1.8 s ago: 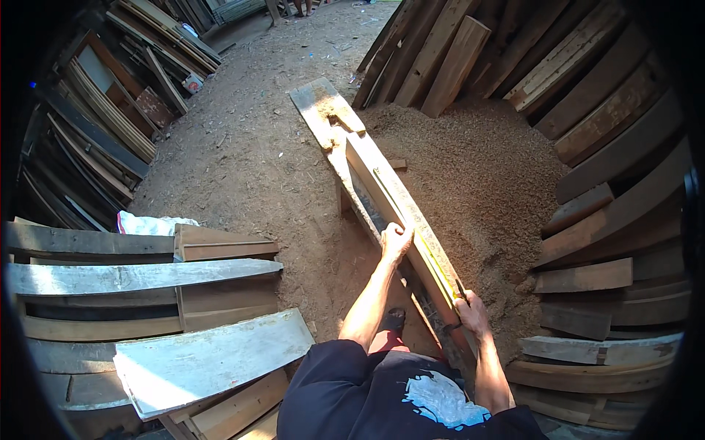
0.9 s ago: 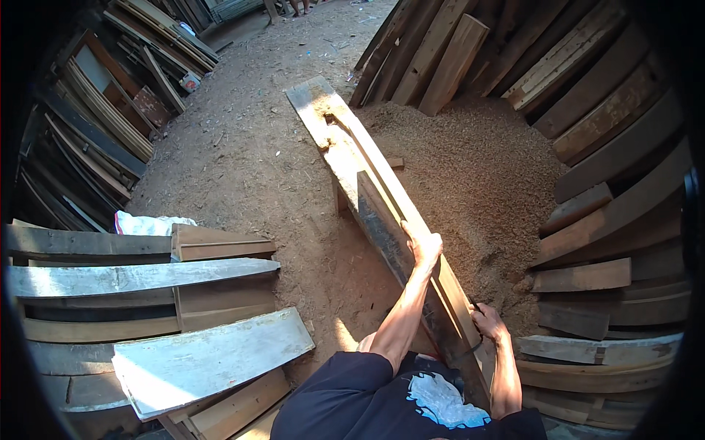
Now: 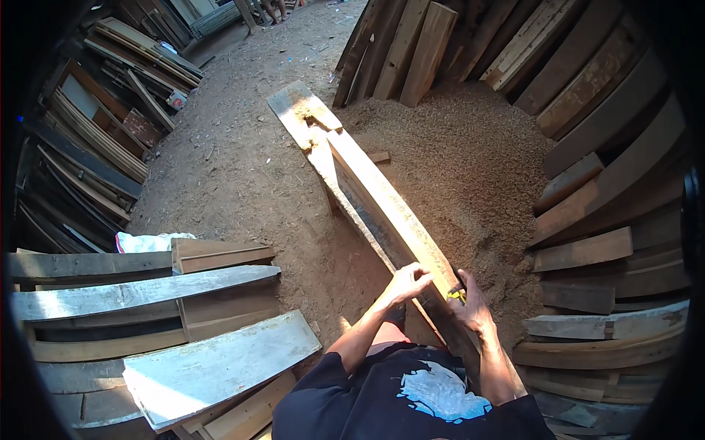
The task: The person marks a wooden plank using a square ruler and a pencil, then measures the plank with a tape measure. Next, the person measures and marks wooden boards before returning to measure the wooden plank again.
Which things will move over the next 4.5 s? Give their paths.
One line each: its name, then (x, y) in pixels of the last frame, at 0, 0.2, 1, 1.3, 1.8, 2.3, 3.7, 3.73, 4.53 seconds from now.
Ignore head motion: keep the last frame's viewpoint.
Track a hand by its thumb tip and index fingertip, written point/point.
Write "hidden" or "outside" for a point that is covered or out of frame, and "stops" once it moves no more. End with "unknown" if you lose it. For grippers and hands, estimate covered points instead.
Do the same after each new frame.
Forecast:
yellow and black tape measure: (457, 295) (447, 298) (484, 334) (481, 329) (477, 323) (478, 329) (514, 412) (513, 413) (512, 404)
dark pencil: (458, 279) (443, 276) (485, 326) (480, 318) (477, 313) (477, 317) (514, 401) (514, 403) (514, 394)
long bare wooden plank: (427, 253) (459, 341) stops
left hand: (430, 275)/(424, 270) (439, 298)/(438, 299) (384, 199)/(380, 205) (399, 213)/(390, 221) (397, 212)/(388, 222) (399, 213)/(390, 222) (358, 188)/(353, 192) (361, 189)/(356, 192) (365, 192)/(354, 189)
right hand: (450, 302)/(463, 274) (437, 303)/(452, 272) (483, 333)/(489, 332) (479, 326)/(485, 323) (475, 321)/(481, 319) (476, 324)/(482, 320) (512, 408)/(516, 407) stops

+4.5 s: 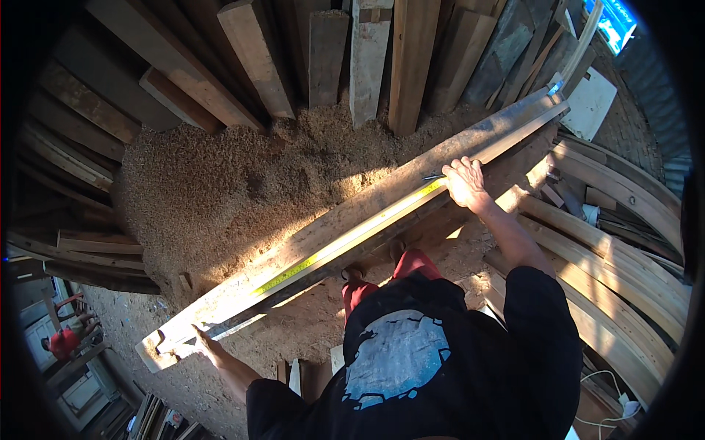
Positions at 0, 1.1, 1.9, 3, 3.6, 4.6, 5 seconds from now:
yellow and black tape measure: (451, 179) (457, 184) (458, 184) hidden (455, 180) (282, 272) (262, 284)
dark pencil: (434, 177) (440, 182) (441, 184) hidden (438, 178) (294, 252) (288, 255)
left hand: (202, 314)/(202, 319) (360, 234)/(350, 222) (360, 234)/(352, 223) unknown

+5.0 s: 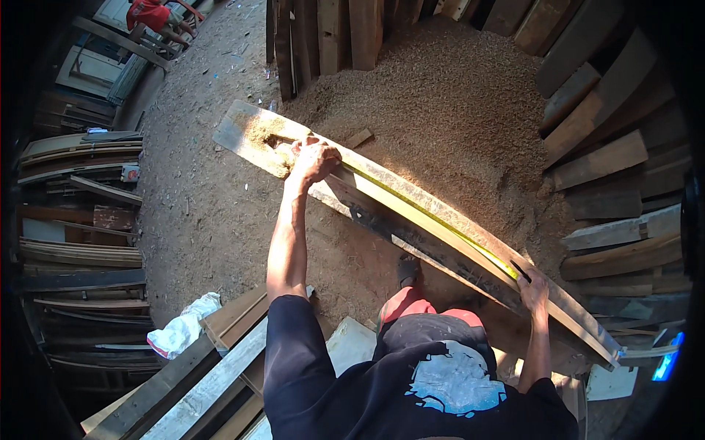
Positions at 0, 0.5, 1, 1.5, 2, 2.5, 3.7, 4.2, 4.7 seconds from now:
yellow and black tape measure: (521, 278) (529, 285) (529, 285) (528, 285) (528, 287) (540, 296) (550, 300) stops
dark pencil: (520, 271) (530, 278) (531, 279) (530, 278) (530, 279) (537, 286) (545, 297) stops
left hand: (335, 164)/(336, 160) (346, 166)/(348, 163) (346, 167)/(345, 165) (345, 167)/(344, 165) (344, 166)/(345, 166) (340, 166)/(343, 167) (339, 166)/(342, 166) (339, 166)/(342, 167) (392, 199)/(395, 187)
right hand: (520, 278)/(524, 272) (530, 285)/(535, 276) (532, 287)/(534, 280) (531, 287)/(534, 281) (531, 287)/(534, 282) (538, 294)/(542, 289) (546, 302)/(554, 299) stops

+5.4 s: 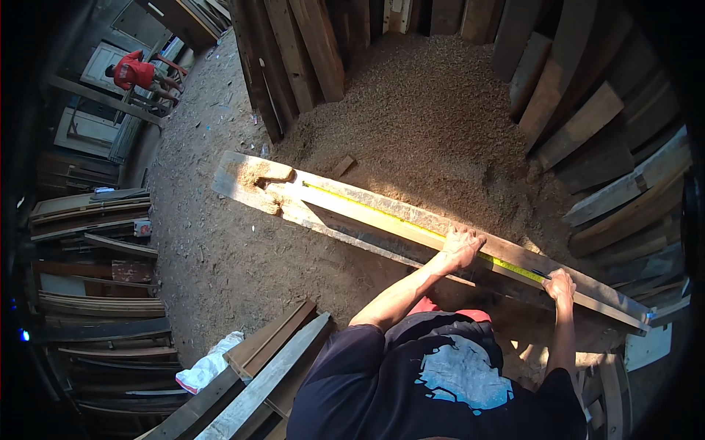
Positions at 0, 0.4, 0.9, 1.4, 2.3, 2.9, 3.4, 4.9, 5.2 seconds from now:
yellow and black tape measure: (549, 283) (540, 283) (578, 302) (600, 308) (595, 310) (596, 310) (599, 307) (437, 326) (388, 329)
dark pencil: (540, 274) (530, 271) (575, 292) (596, 300) (595, 302) (594, 302) (596, 299) (428, 337) (389, 355)
left hand: (473, 251)/(479, 243) (458, 247)/(458, 241) (431, 239)/(436, 236) (426, 236)/(432, 236) (422, 234)/(427, 233) (424, 235)/(428, 234) (428, 235)/(432, 234) (424, 407)/(424, 407) (439, 406)/(438, 407)
right hand: (545, 283)/(550, 281) (534, 282)/(539, 280) (579, 301)/(580, 297) (599, 307)/(600, 304) (598, 310)/(600, 305) (597, 309)/(599, 305) (597, 306)/(599, 304) (445, 332)/(437, 325) (400, 350)/(387, 346)

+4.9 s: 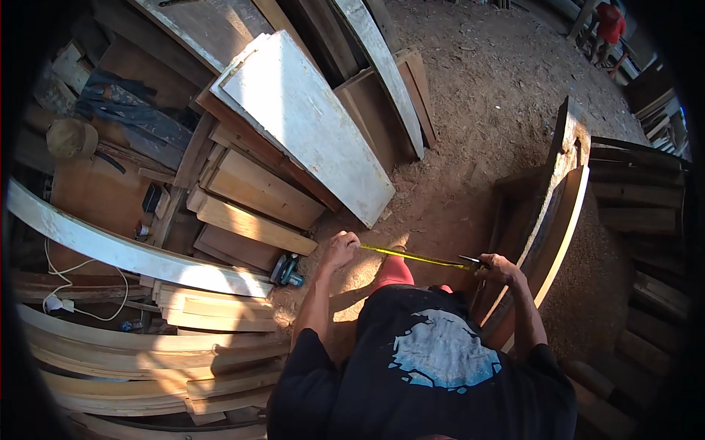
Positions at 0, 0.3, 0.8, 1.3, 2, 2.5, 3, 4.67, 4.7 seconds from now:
yellow and black tape measure: (484, 268) (481, 221) (409, 171) (375, 182) (345, 168) (240, 75) (265, 93) (340, 172) (340, 173)
dark pencil: (469, 258) (459, 218) (400, 181) (374, 191) (346, 180) (250, 98) (278, 122) (348, 181) (347, 182)
left hand: (358, 245)/(356, 246) (332, 261)/(329, 259) (372, 254)/(366, 255) (444, 288)/(443, 292) (421, 282)/(421, 284) (381, 260)/(381, 264) (348, 204)/(331, 211) (459, 201)/(461, 206) (459, 202)/(461, 206)
right hand: (477, 276)/(478, 269) (470, 230)/(468, 217) (410, 178)/(410, 177) (376, 182)/(375, 179) (347, 169)/(346, 165) (247, 83)/(250, 82) (278, 104)/(276, 105) (342, 170)/(336, 170) (342, 170)/(336, 170)

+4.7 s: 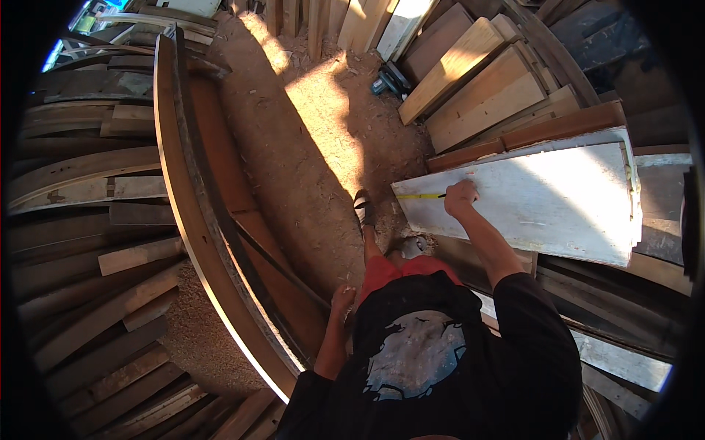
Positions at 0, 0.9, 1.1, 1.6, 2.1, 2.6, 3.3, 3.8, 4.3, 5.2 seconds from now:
yellow and black tape measure: (454, 195) (606, 164) (617, 165) (619, 166) (632, 170) (635, 170) (647, 174) (652, 177) (653, 164) (633, 155)
dark pencil: (442, 196) (581, 166) (593, 165) (594, 165) (611, 166) (613, 167) (629, 156) (632, 147) (637, 149) (570, 170)
left hand: (355, 288)/(351, 285) (364, 231)/(363, 232) (368, 238)/(367, 238) (366, 246)/(364, 251) (371, 242)/(365, 235) (523, 222)/(537, 188) (545, 221)/(566, 186) (576, 186)/(587, 171) (614, 161)/(619, 153) (618, 153)/(611, 141)
right hand: (455, 199)/(460, 192) (604, 170)/(602, 163) (616, 167)/(614, 160) (619, 169)/(617, 158) (636, 176)/(634, 157) (638, 171)/(634, 160) (645, 183)/(647, 169) (647, 184)/(657, 167) (653, 178)/(661, 167) (564, 179)/(559, 189)

